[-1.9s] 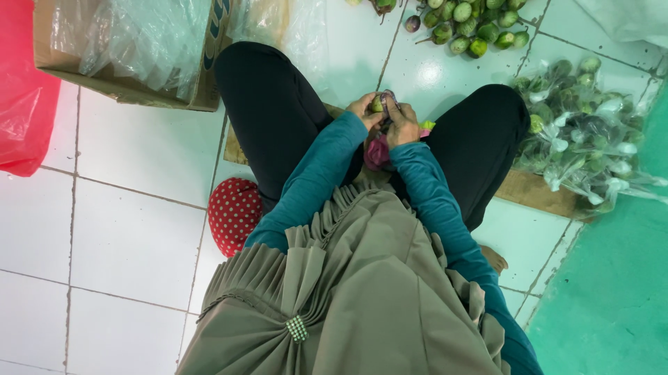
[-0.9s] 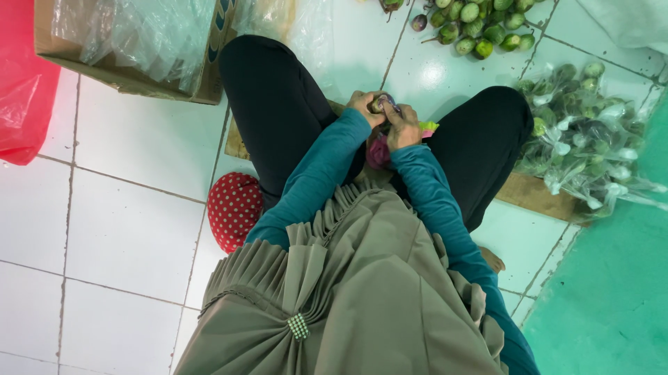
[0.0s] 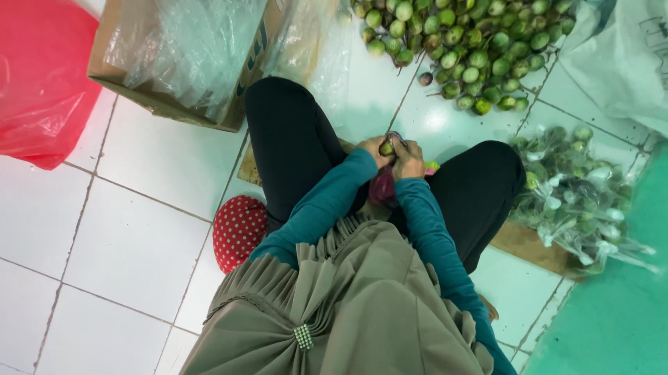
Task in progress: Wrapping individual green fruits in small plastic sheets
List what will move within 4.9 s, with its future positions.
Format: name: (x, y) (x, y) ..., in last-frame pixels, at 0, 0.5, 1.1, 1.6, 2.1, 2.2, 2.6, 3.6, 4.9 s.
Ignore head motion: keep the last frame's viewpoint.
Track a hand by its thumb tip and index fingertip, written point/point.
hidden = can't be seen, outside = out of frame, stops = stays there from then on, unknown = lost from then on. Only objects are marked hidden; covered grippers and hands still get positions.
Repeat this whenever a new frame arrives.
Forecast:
pink patterned cloth: (383, 184) (381, 180) (388, 161) (386, 169) (412, 174) (411, 181) (392, 195) (409, 192) (394, 192)
small clear plastic bag: hidden hidden hidden (312, 0) (384, 104) (388, 115) (372, 130) (396, 155) (386, 173)
round green fruit: (386, 148) (377, 140) (396, 125) (390, 133) (410, 145) (408, 150) (388, 158) (420, 154) (398, 149)
left hand: (395, 151)/(388, 139) (387, 146)/(380, 135) (376, 85)/(376, 78) (329, 14)/(318, 16) (367, 111)/(372, 93) (369, 120)/(374, 105) (370, 141)/(363, 120) (388, 142)/(401, 132) (392, 161)/(408, 138)
right hand: (399, 151)/(390, 139) (392, 147)/(385, 131) (397, 120)/(403, 108) (393, 129)/(399, 119) (408, 147)/(434, 101) (402, 154)/(428, 106) (376, 165)/(386, 137) (406, 165)/(434, 138) (397, 159)/(414, 132)

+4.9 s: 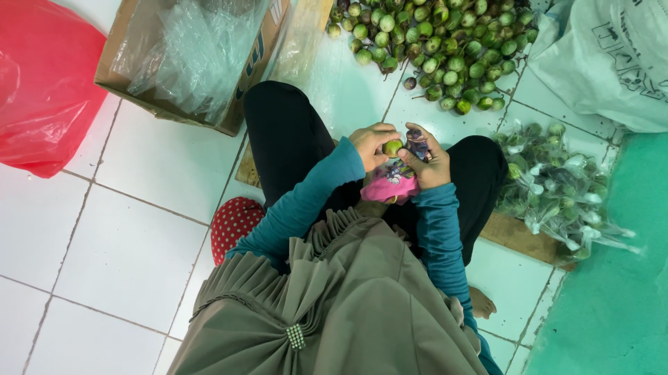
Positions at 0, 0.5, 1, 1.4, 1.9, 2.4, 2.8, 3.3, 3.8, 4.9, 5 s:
pink patterned cloth: (392, 182) (397, 174) (391, 171) (387, 171) (385, 178) (386, 182) (383, 176) (373, 178) (373, 181) stops
small clear plastic bag: (382, 173) (381, 166) (349, 102) (340, 91) stops
round green fruit: (392, 147) (371, 139) (350, 131) stops
round green fruit: (433, 93) (433, 93) (433, 93) (433, 93) (428, 89) (423, 86) (389, 109) (377, 139) (374, 148) (372, 150) (377, 159)
left hand: (387, 159)/(401, 136) (383, 136)/(396, 135) (345, 73)/(348, 55) (409, 105)/(413, 96) (427, 109)/(432, 93) (426, 108)/(428, 93) (391, 116)/(385, 102) (387, 143)/(380, 131) (380, 149)/(376, 141) (380, 159)/(373, 140) (382, 166)/(378, 144)
right hand: (393, 151)/(408, 125) (410, 142)/(416, 123) (418, 139)/(426, 139) (405, 139)/(409, 136) (394, 143)/(392, 140) (394, 150)/(392, 147) (391, 149)/(394, 145) (386, 159)/(388, 141) stops

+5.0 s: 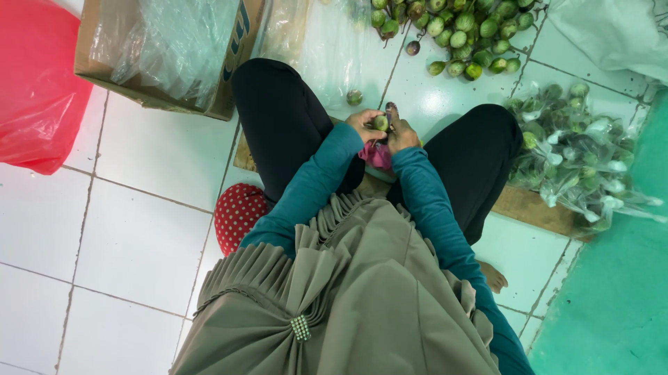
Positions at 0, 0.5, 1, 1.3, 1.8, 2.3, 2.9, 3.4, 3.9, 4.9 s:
round green fruit: (380, 123) (366, 113) (365, 115) (367, 111) (377, 114) (378, 108) (377, 107) (383, 113) (383, 114) (380, 109)
left hand: (386, 130)/(381, 106) (376, 110)/(369, 99) (376, 119)/(371, 104) (375, 115)/(372, 104) (384, 121)/(379, 103) (383, 113)/(382, 100) stops
right hand: (391, 128)/(389, 107) (384, 132)/(377, 112) (382, 133)/(373, 114) (384, 131)/(375, 115) (392, 125)/(389, 104) (392, 127)/(392, 101) (388, 130)/(391, 102) (391, 128)/(394, 102) (393, 126)/(397, 102) (387, 128)/(388, 112)

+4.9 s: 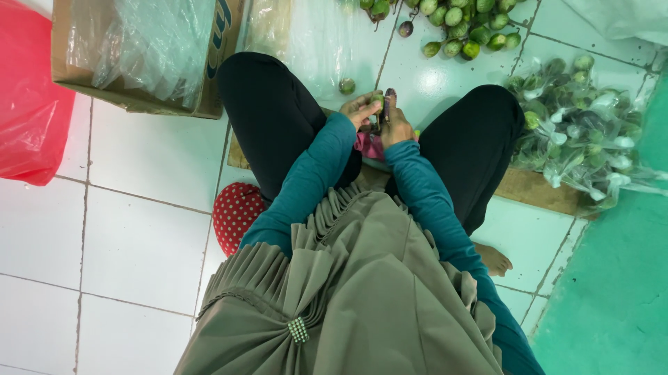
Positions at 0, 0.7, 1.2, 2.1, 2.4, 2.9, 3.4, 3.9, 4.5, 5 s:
round green fruit: (376, 100) (365, 96) (366, 98) (363, 96) (382, 108) (378, 104) (373, 114) (368, 113) (363, 108) (363, 99)
left hand: (383, 102)/(379, 91) (369, 93)/(371, 85) (372, 95)/(373, 88) (369, 94)/(366, 90) (375, 99)/(376, 100) (384, 108)/(382, 90) (378, 121)/(374, 101) (374, 104)/(368, 95) (363, 116)/(364, 102) (376, 106)/(366, 87)
right hand: (384, 119)/(384, 102) (376, 124)/(373, 99) (378, 122)/(376, 102) (379, 125)/(374, 100) (388, 117)/(388, 93) (387, 116)/(387, 100) (386, 126)/(381, 106) (382, 129)/(378, 99) (375, 130)/(366, 107) (390, 115)/(394, 93)

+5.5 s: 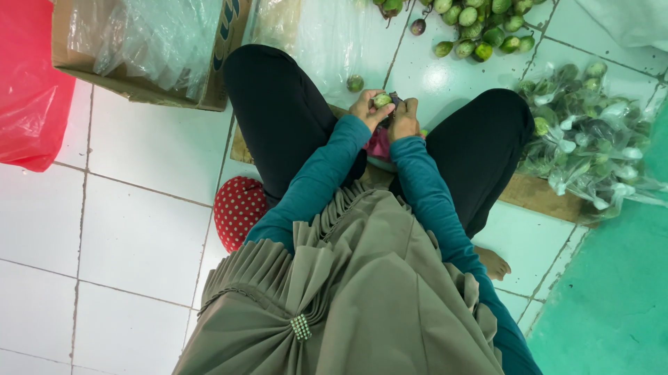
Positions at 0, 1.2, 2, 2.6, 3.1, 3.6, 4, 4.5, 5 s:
pink patterned cloth: (380, 139) (376, 140) (377, 143) (376, 144) (375, 144) (382, 138) (385, 132) (383, 133) (409, 125)
small clear plastic bag: (337, 41) (337, 41) (337, 41) (337, 41) (337, 41) (337, 41) (337, 41) (338, 40) (365, 87)
round green fruit: (382, 101) (373, 103) (376, 107) (377, 109) (375, 109) (360, 89) (377, 98) (377, 102) (413, 90)
left hand: (393, 104)/(382, 94) (386, 98)/(377, 84) (380, 103)/(378, 95) (382, 107)/(378, 94) (378, 112)/(375, 95) (377, 88)/(359, 84) (388, 89)/(382, 85) outside (383, 69)/(377, 68)
right hand: (394, 115)/(396, 106) (387, 113)/(380, 97) (388, 123)/(387, 99) (387, 125)/(390, 99) (387, 123)/(380, 101) (397, 105)/(401, 97) (391, 94)/(395, 99) (395, 95)/(396, 94) (428, 88)/(434, 94)

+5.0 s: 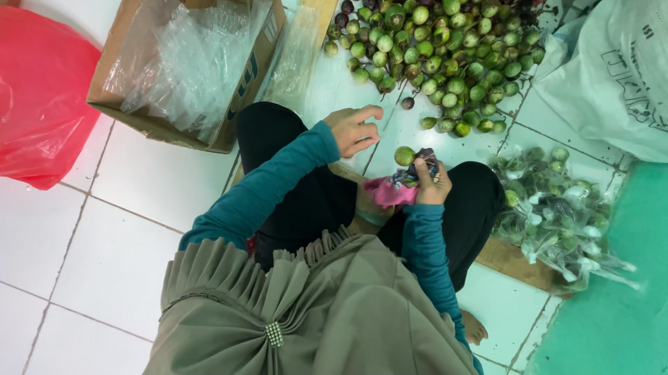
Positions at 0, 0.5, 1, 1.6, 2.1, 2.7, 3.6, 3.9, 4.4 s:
pink patterned cloth: (397, 187) (397, 186) (387, 188) (390, 196) (371, 198) (361, 203) (365, 203) (355, 178) (373, 147)
small clear plastic bag: (360, 151) (361, 170) (366, 172) (344, 127) (325, 112) stops
round green fruit: (404, 156) (384, 152) (368, 149) (352, 147) (337, 129) stops
round green fruit: (428, 123) (428, 123) (428, 123) (428, 123) (428, 123) (417, 124) (364, 170) (359, 126) (377, 103)
left hand: (376, 139)/(372, 138) (370, 155)/(361, 151) (367, 163)/(357, 161) (330, 113)/(325, 106) (405, 123)/(410, 116) (417, 131)/(417, 121) (367, 169)/(366, 159) (365, 129)/(360, 118) (378, 107)/(372, 93)
right hand: (415, 158)/(420, 163) (383, 152)/(397, 149) (375, 156)/(387, 152) (398, 171)/(403, 164) (368, 176)/(371, 164) (370, 179)/(366, 174) (373, 176)/(378, 156) (367, 151)/(375, 125) (390, 115)/(390, 88)

